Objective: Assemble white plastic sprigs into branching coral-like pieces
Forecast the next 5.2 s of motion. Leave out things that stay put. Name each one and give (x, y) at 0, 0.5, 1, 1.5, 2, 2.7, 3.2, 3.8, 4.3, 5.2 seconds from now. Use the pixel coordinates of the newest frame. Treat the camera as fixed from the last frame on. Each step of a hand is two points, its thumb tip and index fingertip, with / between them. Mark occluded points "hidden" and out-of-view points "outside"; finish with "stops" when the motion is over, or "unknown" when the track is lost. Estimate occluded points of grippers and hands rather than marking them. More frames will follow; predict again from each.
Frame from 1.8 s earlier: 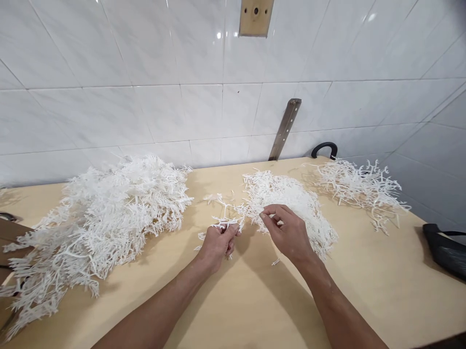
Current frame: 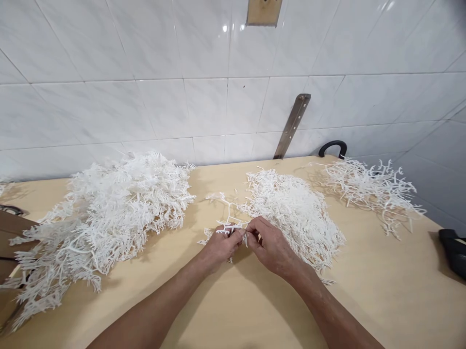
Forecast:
left hand: (248, 230)/(236, 243) (249, 230)/(238, 241) (245, 224)/(237, 236) (245, 227)/(242, 238) (245, 225)/(243, 239) (243, 226)/(231, 242) (245, 224)/(239, 238) stops
right hand: (252, 234)/(250, 238) (270, 221)/(270, 224) (245, 231)/(243, 234) (246, 229)/(244, 235) (249, 231)/(245, 236) (246, 236)/(245, 241) (261, 223)/(262, 224) (245, 233)/(244, 228) (247, 234)/(245, 233) (245, 236)/(242, 239)

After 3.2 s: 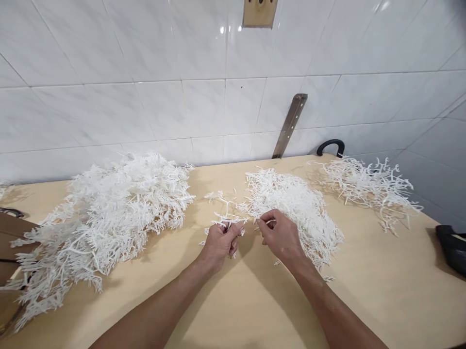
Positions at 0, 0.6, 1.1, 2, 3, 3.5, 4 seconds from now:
left hand: (244, 222)/(238, 237) (242, 220)/(235, 237) (240, 219)/(235, 234) (241, 220)/(233, 240) (240, 218)/(230, 234) (240, 220)/(232, 237) (235, 217)/(230, 232)
right hand: (260, 221)/(260, 223) (244, 231)/(243, 227) (245, 233)/(244, 231) (244, 234)/(241, 237) (240, 240)/(239, 245) (269, 213)/(267, 215) (245, 222)/(235, 207)

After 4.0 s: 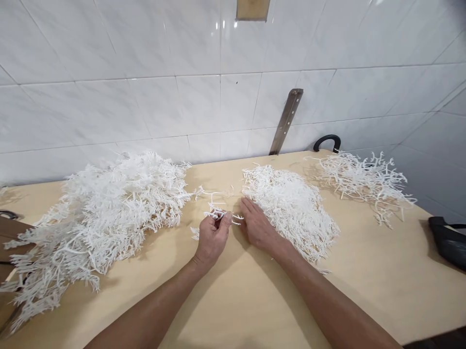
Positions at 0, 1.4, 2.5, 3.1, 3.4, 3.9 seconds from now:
white plastic branching sprig: (215, 212) (229, 218) (227, 217) (227, 215) (235, 213) (241, 213)
left hand: (232, 213)/(228, 229) (244, 228)/(237, 232) (235, 221)/(230, 224) (235, 220)/(229, 220) (237, 226)/(238, 220) (240, 223)/(241, 220)
right hand: (243, 219)/(233, 204) (249, 210)/(242, 207) (234, 237)/(232, 235) (235, 231)/(231, 232) (241, 220)/(240, 223) (245, 219)/(246, 229)

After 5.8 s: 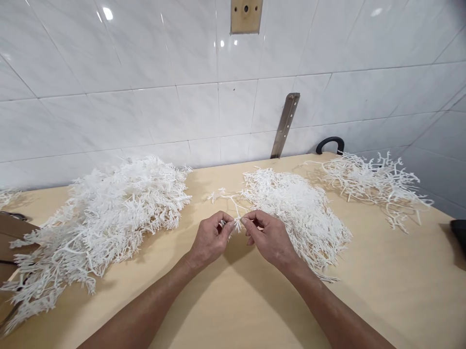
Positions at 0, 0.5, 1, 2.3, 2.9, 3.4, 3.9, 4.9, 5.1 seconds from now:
left hand: (233, 223)/(233, 229) (232, 226)/(234, 231) (233, 230)/(233, 238) (237, 226)/(237, 233) (238, 224)/(235, 233) (236, 216)/(233, 224) stops
right hand: (244, 219)/(243, 225) (242, 223)/(240, 227) (248, 221)/(244, 227) (243, 222)/(239, 228) (247, 217)/(246, 225) (261, 201)/(260, 212) (273, 198)/(270, 195) (236, 223)/(233, 220) (237, 222)/(234, 222)

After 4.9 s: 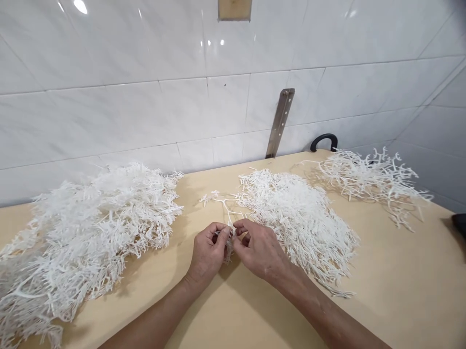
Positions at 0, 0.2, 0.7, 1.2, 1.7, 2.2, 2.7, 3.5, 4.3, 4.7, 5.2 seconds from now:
left hand: (232, 227)/(231, 237) (233, 227)/(231, 237) (233, 226)/(231, 235) (233, 227)/(232, 237) (237, 236)/(234, 243) (232, 230)/(229, 239) (231, 230)/(230, 238) (235, 234)/(233, 241) stops
right hand: (237, 237)/(232, 233) (237, 236)/(234, 236) (236, 238)/(231, 232) (240, 232)/(237, 237) (243, 236)/(242, 245) (281, 209)/(280, 209) (237, 244)/(232, 235) (241, 237)/(236, 239) (243, 238)/(241, 246) (272, 218)/(275, 222) (240, 239)/(239, 234)

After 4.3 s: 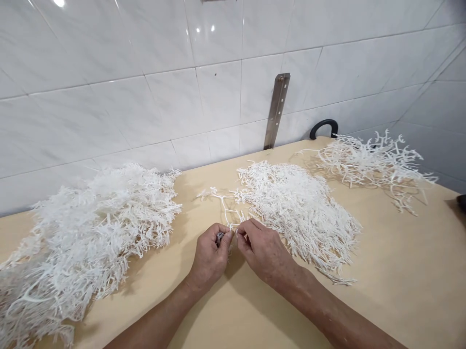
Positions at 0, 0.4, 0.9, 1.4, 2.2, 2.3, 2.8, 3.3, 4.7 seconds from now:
left hand: (234, 231)/(232, 240) (230, 230)/(229, 238) (233, 229)/(233, 236) (233, 230)/(233, 236) (230, 234)/(226, 243) (230, 233)/(226, 241) (216, 221)/(220, 228) (213, 221)/(220, 220) (225, 222)/(221, 216)
right hand: (241, 232)/(240, 241) (270, 210)/(274, 214) (239, 234)/(238, 229) (239, 235)/(236, 237) (248, 233)/(247, 242) (252, 226)/(250, 232) (263, 223)/(259, 228) (266, 223)/(257, 214) (240, 227)/(241, 233)

